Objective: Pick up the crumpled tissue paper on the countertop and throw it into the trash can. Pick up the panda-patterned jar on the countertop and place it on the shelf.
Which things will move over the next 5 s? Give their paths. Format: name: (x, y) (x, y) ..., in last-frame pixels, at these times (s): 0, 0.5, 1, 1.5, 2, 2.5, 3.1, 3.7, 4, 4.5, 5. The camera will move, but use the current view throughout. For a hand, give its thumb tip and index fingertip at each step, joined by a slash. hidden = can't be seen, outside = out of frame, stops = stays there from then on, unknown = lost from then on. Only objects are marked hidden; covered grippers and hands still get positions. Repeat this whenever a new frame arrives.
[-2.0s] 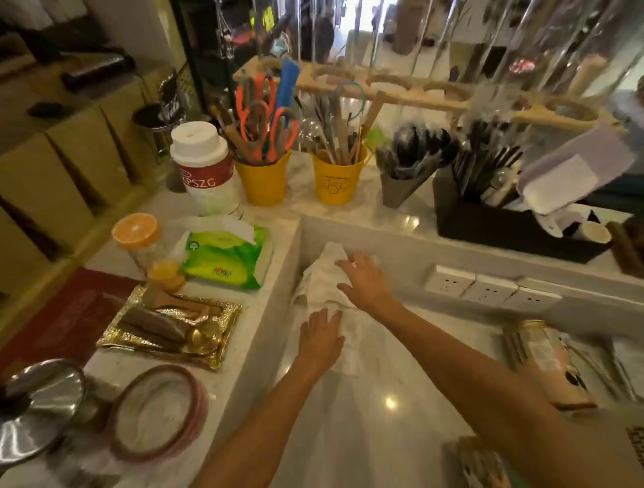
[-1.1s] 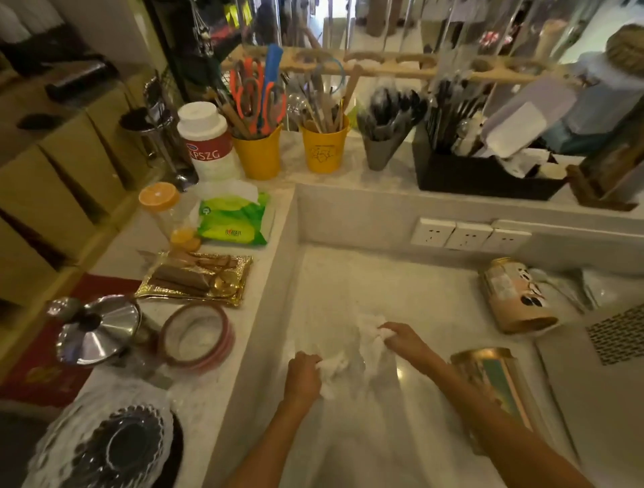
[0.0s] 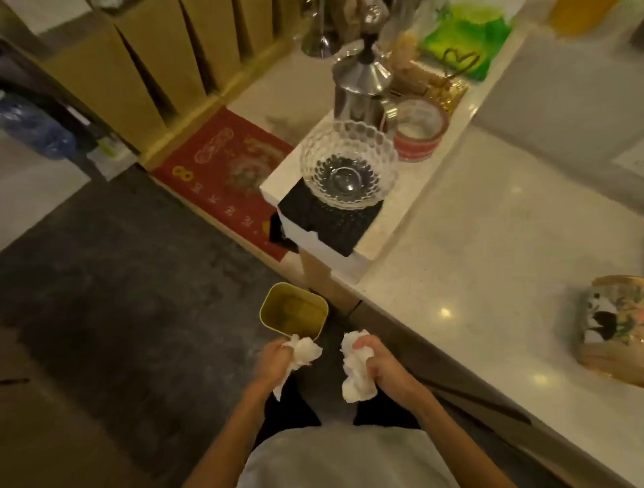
crumpled white tissue: (299, 357) (268, 343) (286, 319) (286, 311) (286, 311) hidden hidden hidden hidden hidden hidden
crumpled white tissue: (356, 367) (308, 354) (315, 331) (303, 319) (303, 319) hidden hidden hidden hidden hidden hidden
gold panda jar with green stripe: (616, 328) (616, 328) (616, 328) (616, 328) (616, 328) (616, 328) (617, 330) (450, 385) outside hidden hidden
left hand: (292, 349)/(298, 352) (241, 329)/(244, 326) (284, 317)/(282, 306) (262, 306)/(266, 305) (317, 362)/(313, 367) (499, 338)/(492, 323) (640, 331)/(588, 316) (481, 450)/(450, 423) outside unknown
right hand: (369, 366)/(353, 348) (287, 341)/(302, 329) (287, 316)/(300, 302) (289, 308)/(293, 317) (381, 385)/(379, 383) (629, 473)/(628, 455) outside (498, 370)/(454, 381) outside unknown

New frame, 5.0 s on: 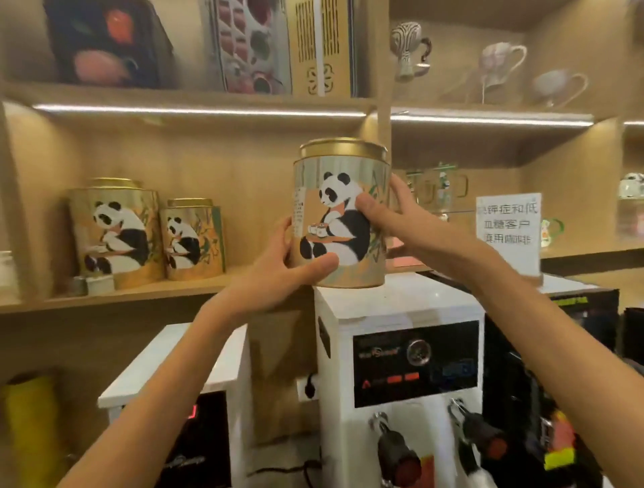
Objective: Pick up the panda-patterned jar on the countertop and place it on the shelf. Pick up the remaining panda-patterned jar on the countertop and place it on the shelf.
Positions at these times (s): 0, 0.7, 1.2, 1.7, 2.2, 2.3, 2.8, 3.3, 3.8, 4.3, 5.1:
gold panda jar with green stripe: (340, 213) (255, 246) (251, 242) (248, 242) stops
left hand: (336, 258)/(306, 207) (255, 263)/(241, 249) (245, 263)/(237, 260) (242, 263)/(235, 261) (235, 267)/(233, 263) (235, 270)/(233, 268) (340, 267)/(339, 277) unknown
right hand: (356, 199)/(371, 168) (253, 241)/(271, 219) (251, 256)/(274, 240) (254, 260)/(268, 243) (269, 266)/(275, 255) (276, 272)/(275, 265) (401, 328)/(391, 333) unknown

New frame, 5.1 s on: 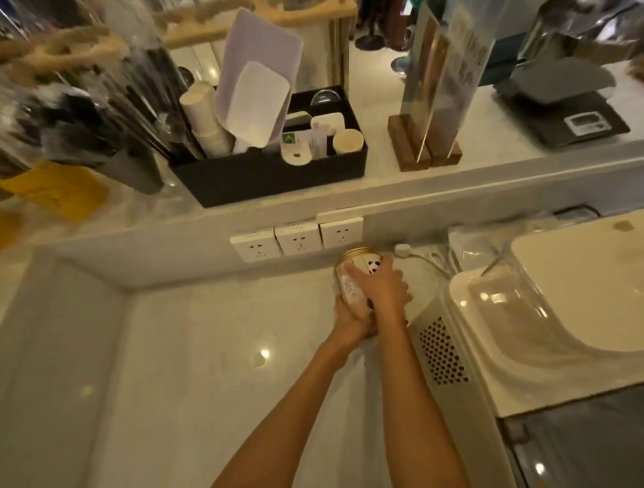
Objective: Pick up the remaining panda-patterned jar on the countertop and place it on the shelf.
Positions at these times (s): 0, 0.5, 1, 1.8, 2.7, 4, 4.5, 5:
small gold panda jar: (362, 282) outside outside hidden hidden hidden hidden hidden
left hand: (386, 307)/(349, 289) outside unknown
right hand: (350, 262)/(385, 258) (206, 455)/(226, 418) unknown

